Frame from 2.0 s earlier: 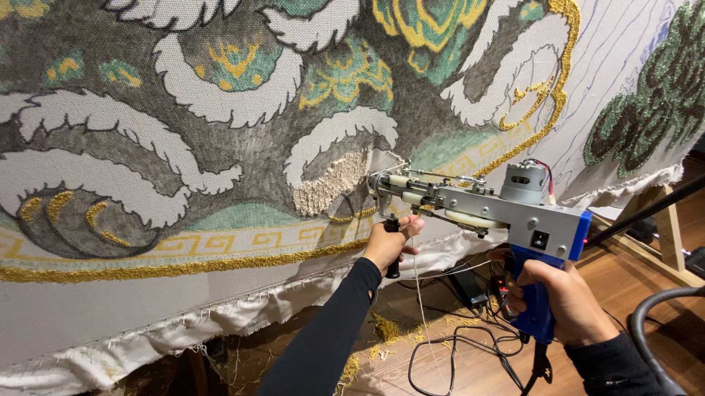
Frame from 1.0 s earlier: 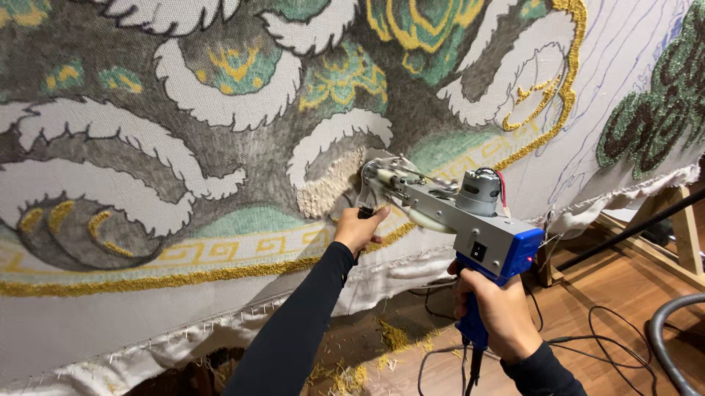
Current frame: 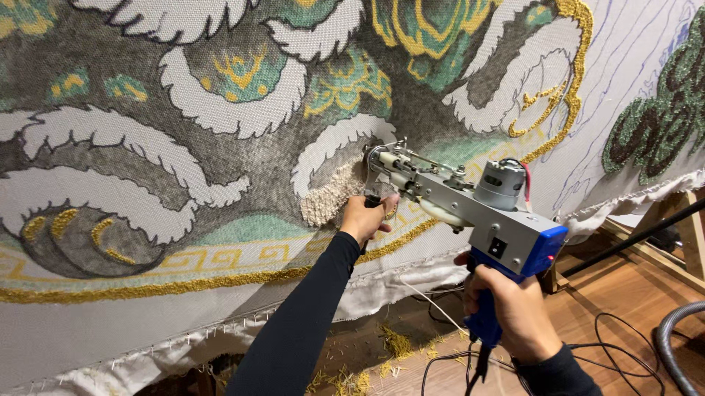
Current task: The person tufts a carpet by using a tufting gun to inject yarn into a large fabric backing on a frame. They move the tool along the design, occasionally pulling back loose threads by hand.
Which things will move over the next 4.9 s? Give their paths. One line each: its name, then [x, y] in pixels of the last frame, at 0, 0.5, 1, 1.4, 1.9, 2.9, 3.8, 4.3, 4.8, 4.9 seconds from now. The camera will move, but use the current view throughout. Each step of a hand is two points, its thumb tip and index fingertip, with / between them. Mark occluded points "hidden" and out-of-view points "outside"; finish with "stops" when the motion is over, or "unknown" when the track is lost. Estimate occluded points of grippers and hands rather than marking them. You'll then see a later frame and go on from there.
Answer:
blue and silver tufting gun: [479, 216] [539, 223] [585, 233] [549, 243] [542, 240] [537, 238] [541, 235] [526, 232] [496, 241] [497, 240]
left hand: [397, 197]/[388, 212] [437, 219]/[442, 220] [463, 224]/[463, 223] [446, 243]/[448, 248] [443, 248]/[439, 253] [443, 243]/[440, 248] [442, 240]/[443, 246] [433, 234]/[433, 239] [412, 235]/[413, 239] [411, 237]/[412, 242]
right hand: [477, 269]/[462, 263] [569, 291]/[555, 289] [622, 314]/[572, 280] [579, 309]/[562, 306] [569, 306]/[556, 302] [564, 303]/[536, 290] [564, 300]/[542, 289] [548, 298]/[530, 290] [500, 295]/[489, 299] [503, 299]/[487, 294]

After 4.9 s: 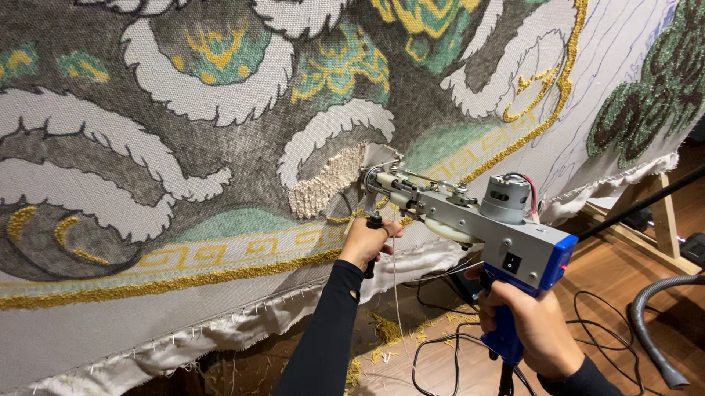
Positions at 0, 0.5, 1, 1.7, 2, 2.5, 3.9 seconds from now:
blue and silver tufting gun: [486, 229] [484, 233] [473, 228] [472, 221] [474, 219] [479, 214] [581, 226]
left hand: [397, 225]/[397, 230] [396, 219]/[391, 229] [382, 218]/[374, 235] [382, 209]/[375, 224] [381, 205]/[374, 223] [380, 198]/[373, 214] [453, 213]/[457, 218]
right hand: [492, 289]/[476, 284] [486, 295]/[474, 291] [476, 287]/[467, 291] [476, 279]/[472, 284] [475, 278]/[465, 276] [475, 277]/[468, 280] [607, 309]/[567, 283]

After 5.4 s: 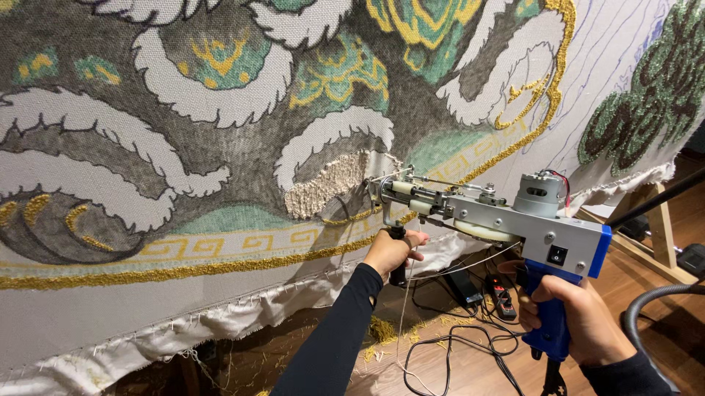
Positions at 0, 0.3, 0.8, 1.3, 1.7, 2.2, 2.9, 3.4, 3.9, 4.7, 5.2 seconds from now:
blue and silver tufting gun: [515, 224] [508, 221] [467, 222] [460, 222] [464, 215] [468, 209] [513, 206] [580, 216] [599, 211] [556, 226] [529, 226]
left hand: [421, 237]/[425, 239] [419, 232]/[419, 237] [392, 216]/[391, 218] [386, 207]/[384, 215] [388, 200]/[384, 208] [388, 190]/[383, 196] [417, 200]/[418, 205] [457, 208]/[462, 214] [467, 213]/[472, 209] [442, 231]/[451, 234] [426, 240]/[434, 243]
right hand: [538, 291]/[508, 271] [529, 286]/[525, 281] [479, 279]/[472, 281] [466, 275]/[456, 276] [466, 274]/[458, 274] [467, 267]/[455, 265] [525, 272]/[511, 260] [604, 294]/[574, 278] [622, 292]/[581, 272] [585, 293]/[548, 282] [559, 289]/[527, 276]

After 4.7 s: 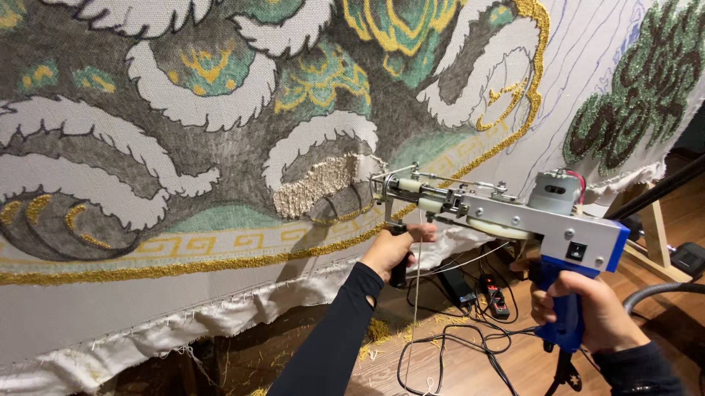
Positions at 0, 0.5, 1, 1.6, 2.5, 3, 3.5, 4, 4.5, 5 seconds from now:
blue and silver tufting gun: [529, 220] [505, 220] [502, 219] [507, 219] [490, 216] [462, 217] [442, 223] [443, 220] [446, 209] [448, 201]
left hand: [423, 228]/[433, 231] [410, 238]/[419, 241] [406, 242]/[410, 248] [415, 235]/[416, 249] [405, 226]/[406, 239] [386, 221]/[389, 223] [369, 220]/[368, 228] [370, 213]/[369, 218] [369, 203]/[367, 206] [368, 195]/[365, 200]
right hand: [556, 283]/[526, 274] [532, 279]/[505, 269] [527, 279]/[504, 272] [534, 270]/[505, 266] [510, 274]/[489, 266] [469, 265]/[469, 277] [443, 270]/[436, 273] [442, 268]/[438, 275] [442, 261]/[434, 262] [440, 255]/[431, 253]

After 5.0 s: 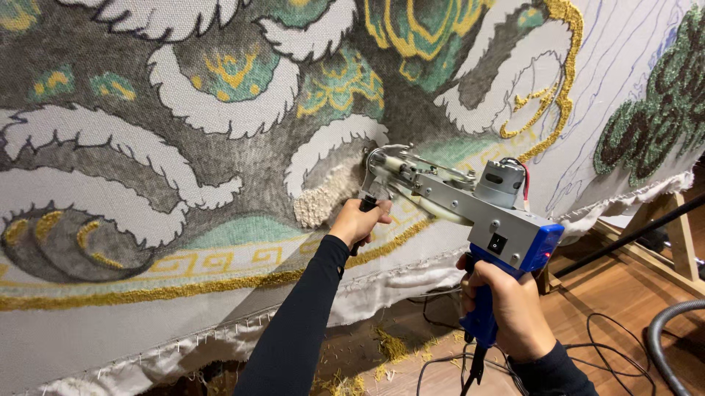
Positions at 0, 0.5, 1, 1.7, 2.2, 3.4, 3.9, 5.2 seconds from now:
blue and silver tufting gun: [478, 212] [498, 209] [581, 214] [578, 220] [550, 222] [482, 226] [475, 231] [483, 216]
left hand: [389, 203]/[385, 209] [411, 206]/[404, 201] [468, 223]/[465, 217] [458, 230]/[463, 231] [438, 252]/[453, 243] [406, 228]/[404, 235] [397, 224]/[399, 232] [396, 205]/[392, 214]
right hand: [475, 271]/[464, 268] [504, 264]/[499, 271] [608, 289]/[579, 275] [613, 297]/[572, 281] [582, 287]/[548, 274] [493, 281]/[493, 297] [475, 289]/[469, 291] [475, 278]/[463, 275]

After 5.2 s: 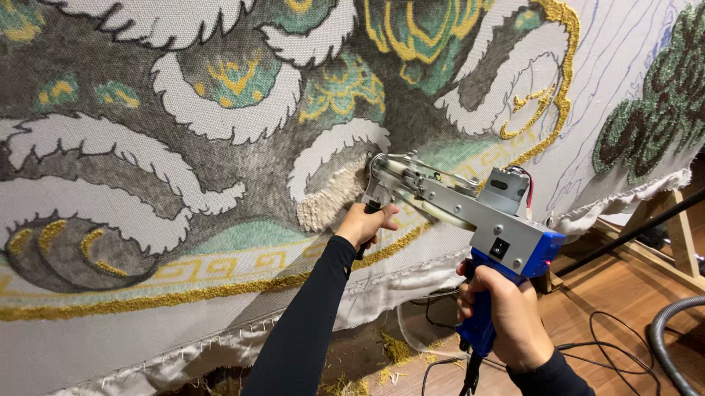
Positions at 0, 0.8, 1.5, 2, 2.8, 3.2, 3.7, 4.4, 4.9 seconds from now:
blue and silver tufting gun: [480, 217] [533, 224] [545, 239] [531, 234] [495, 228] [477, 227] [479, 224] [473, 220] [479, 214]
left hand: [395, 207]/[390, 217] [437, 213]/[435, 210] [445, 238]/[451, 238] [437, 235]/[442, 236] [418, 227]/[420, 231] [404, 225]/[409, 225] [402, 217]/[405, 221] [397, 213]/[399, 213] [398, 203]/[402, 204]
right hand: [474, 278]/[462, 276] [550, 295]/[542, 290] [577, 311]/[542, 290] [561, 301]/[536, 290] [510, 286]/[508, 291] [487, 280]/[478, 282] [480, 282]/[473, 281] [474, 274]/[470, 280] [476, 272]/[465, 270]

